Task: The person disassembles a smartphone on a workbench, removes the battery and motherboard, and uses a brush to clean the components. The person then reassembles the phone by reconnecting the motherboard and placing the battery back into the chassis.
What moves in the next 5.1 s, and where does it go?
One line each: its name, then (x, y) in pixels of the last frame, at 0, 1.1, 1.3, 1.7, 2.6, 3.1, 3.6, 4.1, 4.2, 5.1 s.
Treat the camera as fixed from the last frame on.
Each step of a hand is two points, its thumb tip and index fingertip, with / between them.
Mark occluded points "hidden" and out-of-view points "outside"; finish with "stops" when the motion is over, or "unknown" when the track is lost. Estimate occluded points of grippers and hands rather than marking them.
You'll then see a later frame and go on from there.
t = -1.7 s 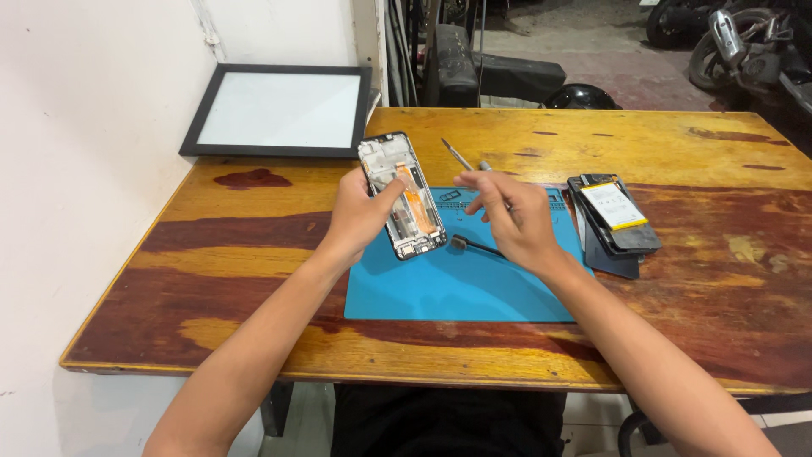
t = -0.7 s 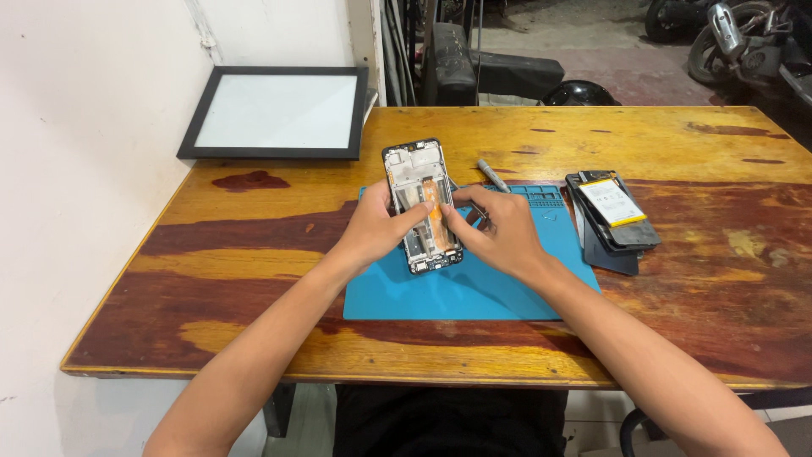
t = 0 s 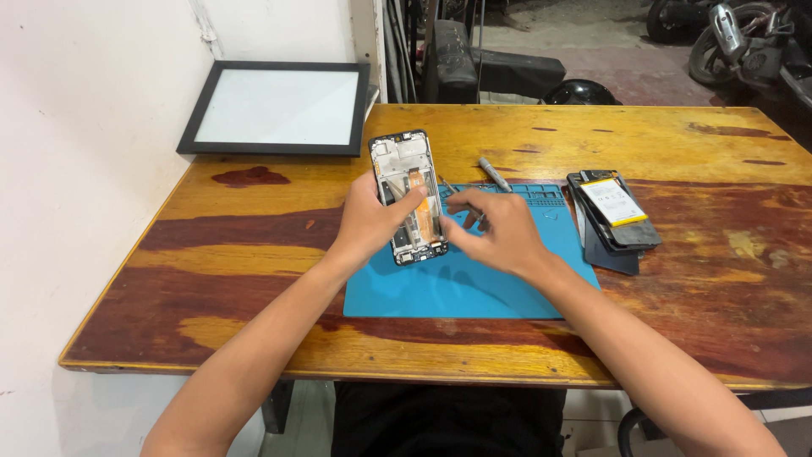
opened smartphone chassis with orange flex cable: (409, 198) (412, 193) (410, 189) (410, 186) (411, 179) (413, 178) (411, 183) (409, 176) (410, 176) (419, 191)
thin metal pry tool: (481, 221) (465, 227) (460, 235) (449, 209) (498, 173) (484, 177) (476, 190) (500, 163) (511, 159) (473, 200)
left hand: (424, 190)/(419, 177) (432, 204)/(417, 176) (429, 197)/(413, 173) (429, 199)/(418, 172) (429, 196)/(411, 163) (430, 195)/(414, 163) (436, 203)/(417, 174) (433, 201)/(411, 160) (435, 201)/(411, 161) (436, 220)/(421, 162)
right hand: (445, 222)/(450, 205) (439, 225)/(446, 219) (438, 225)/(445, 217) (439, 234)/(432, 210) (489, 172)/(489, 192) (446, 217)/(484, 202) (445, 213)/(480, 212) (492, 165)/(481, 183) (497, 166)/(487, 176) (454, 215)/(465, 203)

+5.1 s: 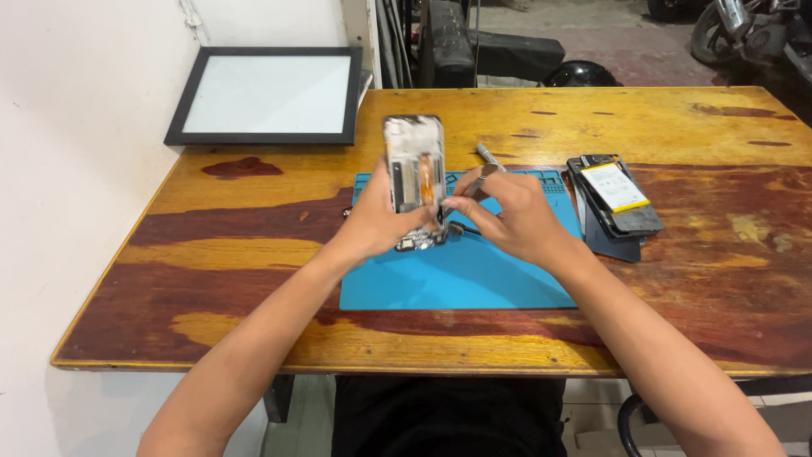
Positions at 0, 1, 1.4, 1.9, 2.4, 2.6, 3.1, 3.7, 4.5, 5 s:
opened smartphone chassis with orange flex cable: (415, 182) (427, 207) stops
thin metal pry tool: (469, 189) (465, 203) (463, 204) (462, 205) (462, 207) (462, 208) (460, 208) (459, 210) (459, 208) (461, 203)
left hand: (432, 211)/(416, 151) (432, 244)/(434, 192) stops
right hand: (450, 205)/(461, 192) (451, 219)/(448, 218) (450, 221)/(446, 219) (449, 217)/(449, 219) (448, 220)/(446, 221) (450, 219)/(446, 221) (448, 217)/(450, 223) (447, 222)/(446, 223) (448, 221)/(450, 224) (448, 211)/(449, 213)

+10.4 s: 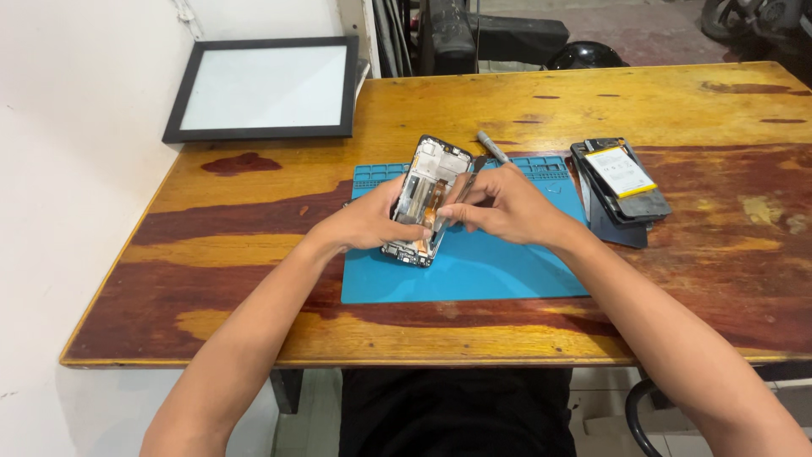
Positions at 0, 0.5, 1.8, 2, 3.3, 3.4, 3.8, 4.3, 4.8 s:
right hand: (446, 214)/(448, 216) (446, 220)/(445, 221) (449, 220)/(461, 227) (449, 218)/(460, 226) (444, 221)/(459, 225) (446, 224)/(454, 228) (444, 222)/(461, 228) (440, 226)/(445, 226) (439, 226)/(463, 230)

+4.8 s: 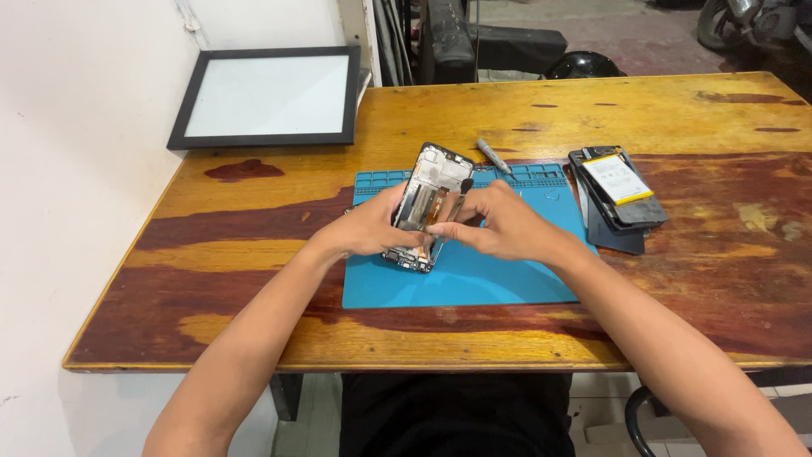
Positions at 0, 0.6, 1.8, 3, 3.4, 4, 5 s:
thin metal pry tool: (450, 215) (469, 206) (470, 279) (474, 239) (482, 230) (467, 262) (458, 258)
left hand: (428, 244)/(436, 201) (431, 246)/(441, 203) (424, 246)/(429, 223) (423, 248)/(433, 230) (424, 249)/(433, 229) (424, 244)/(431, 223) (425, 245)/(428, 230)
right hand: (438, 231)/(463, 236) (451, 221)/(465, 220) (448, 277)/(461, 274) (449, 252)/(480, 247) (456, 245)/(485, 242) (450, 272)/(466, 262) (449, 267)/(424, 259)

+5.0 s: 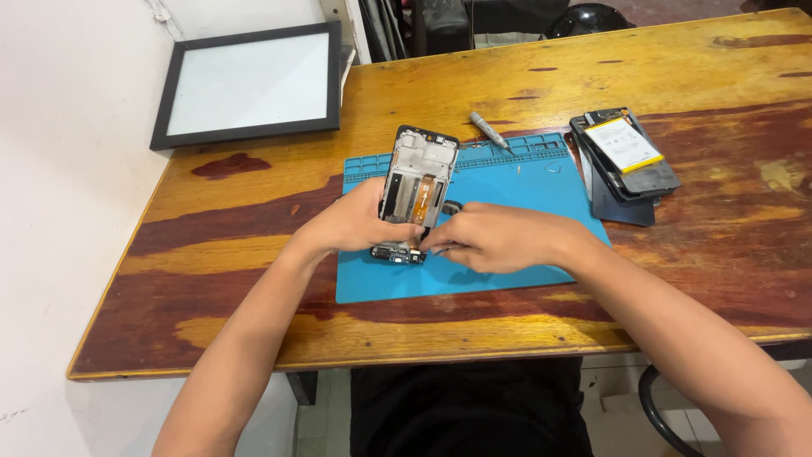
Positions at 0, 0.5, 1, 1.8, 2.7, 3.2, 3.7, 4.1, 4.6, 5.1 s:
opened smartphone chassis with orange flex cable: (416, 194) (410, 194) (386, 158) (404, 114) (406, 113) (402, 115) (420, 133) (431, 143) (424, 126) (418, 116)
thin metal pry tool: (452, 246) (446, 237) (449, 196) (463, 167) (469, 159) (483, 163) (449, 212) (460, 195) (463, 182) (466, 168)
left hand: (418, 235)/(420, 218) (417, 231)/(422, 201) (408, 182)/(410, 164) (411, 184)/(408, 151) (420, 198)/(416, 157) (420, 198)/(413, 157) (426, 213)/(427, 173) (430, 221)/(431, 185) (425, 202)/(427, 172) (416, 192)/(424, 173)
right hand: (442, 256)/(416, 249) (432, 278)/(456, 261) (420, 223)/(438, 218) (429, 189)/(443, 192) (436, 192)/(448, 184) (452, 182)/(447, 159) (437, 206)/(432, 189) (445, 200)/(435, 185) (452, 178)/(466, 176) (437, 193)/(436, 192)

